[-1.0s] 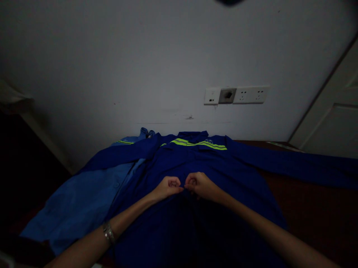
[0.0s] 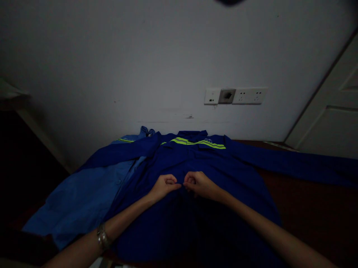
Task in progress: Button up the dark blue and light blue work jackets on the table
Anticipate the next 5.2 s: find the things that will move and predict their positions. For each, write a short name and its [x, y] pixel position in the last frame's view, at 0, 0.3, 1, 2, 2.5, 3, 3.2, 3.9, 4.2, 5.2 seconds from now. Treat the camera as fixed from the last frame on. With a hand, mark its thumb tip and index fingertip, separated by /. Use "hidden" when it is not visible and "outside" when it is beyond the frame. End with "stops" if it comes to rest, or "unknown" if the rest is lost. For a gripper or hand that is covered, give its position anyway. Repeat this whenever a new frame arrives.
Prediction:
left hand: [182, 186]/[176, 185] [182, 187]/[176, 186] [186, 186]/[181, 186] [182, 185]/[181, 185] [184, 180]/[182, 182] [184, 180]/[181, 180] [183, 177]/[181, 179] [184, 176]/[182, 179] [184, 177]/[183, 178] [185, 180]/[183, 180]
right hand: [183, 185]/[185, 185] [184, 186]/[185, 186] [189, 184]/[188, 185] [187, 184]/[185, 185] [184, 189]/[182, 178] [193, 184]/[182, 178] [191, 183]/[183, 175] [187, 183]/[185, 176] stops

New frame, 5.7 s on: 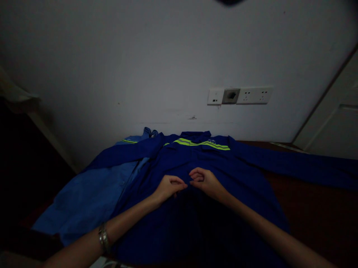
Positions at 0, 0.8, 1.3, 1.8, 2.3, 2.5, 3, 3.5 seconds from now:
dark blue work jacket: [193, 196] [194, 196] [191, 187] [191, 187] [196, 181] [195, 181] [190, 176] [188, 181]
left hand: [189, 185]/[185, 186] [185, 186]/[182, 188] [171, 155]/[173, 156] [180, 136]/[179, 139] [182, 135]/[182, 137] [182, 132]/[182, 133] [180, 109]/[180, 111] [162, 102]/[166, 104]
right hand: [191, 183]/[190, 177] [199, 176]/[194, 171] [209, 181]/[207, 171] unknown

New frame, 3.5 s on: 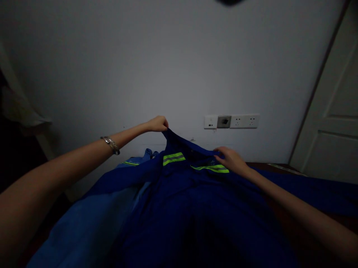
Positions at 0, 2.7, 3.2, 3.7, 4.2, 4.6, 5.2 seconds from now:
dark blue work jacket: [190, 208] [98, 157] [124, 213] [107, 223] stops
left hand: [164, 130]/[168, 131] [149, 44]/[148, 39] [168, 107]/[165, 104] [175, 129]/[175, 125] [192, 180]/[193, 176] stops
right hand: [214, 157]/[212, 153] [79, 180]/[116, 140] [147, 204]/[149, 200] [197, 195]/[193, 194] [216, 190]/[214, 185] [217, 188]/[215, 184] [216, 187]/[216, 184]

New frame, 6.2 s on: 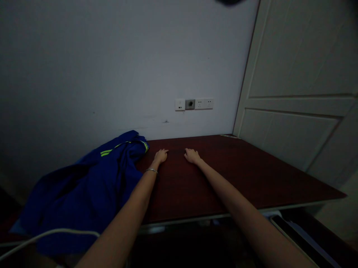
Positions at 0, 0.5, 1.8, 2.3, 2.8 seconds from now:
dark blue work jacket: [89, 192] [89, 192] [110, 195] [113, 188] [105, 174]
left hand: [166, 154]/[168, 151] [167, 154]/[169, 151] [121, 142]/[113, 140] [121, 141]/[119, 141] [115, 120]/[114, 122]

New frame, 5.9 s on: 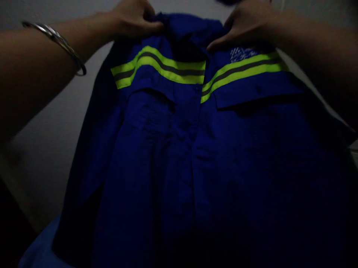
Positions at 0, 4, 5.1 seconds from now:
dark blue work jacket: [196, 156] [169, 167] [162, 152]
left hand: [156, 22]/[146, 29] outside [55, 138]/[60, 142]
right hand: [219, 21]/[228, 41] [212, 111]/[209, 112] [155, 131]/[154, 134]

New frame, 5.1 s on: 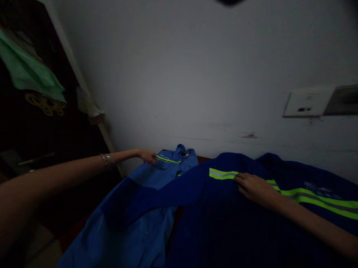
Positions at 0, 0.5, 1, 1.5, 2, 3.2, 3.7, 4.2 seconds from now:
light blue work jacket: [134, 227] [134, 227] [133, 218] [131, 208] [125, 159] [62, 74] hidden hidden
left hand: [154, 166]/[156, 166] [179, 162]/[175, 152] unknown
right hand: [240, 185]/[236, 184] [258, 195]/[248, 191] [264, 199]/[254, 195] [272, 198]/[259, 192] [269, 193]/[254, 187] [296, 148]/[275, 140] outside unknown

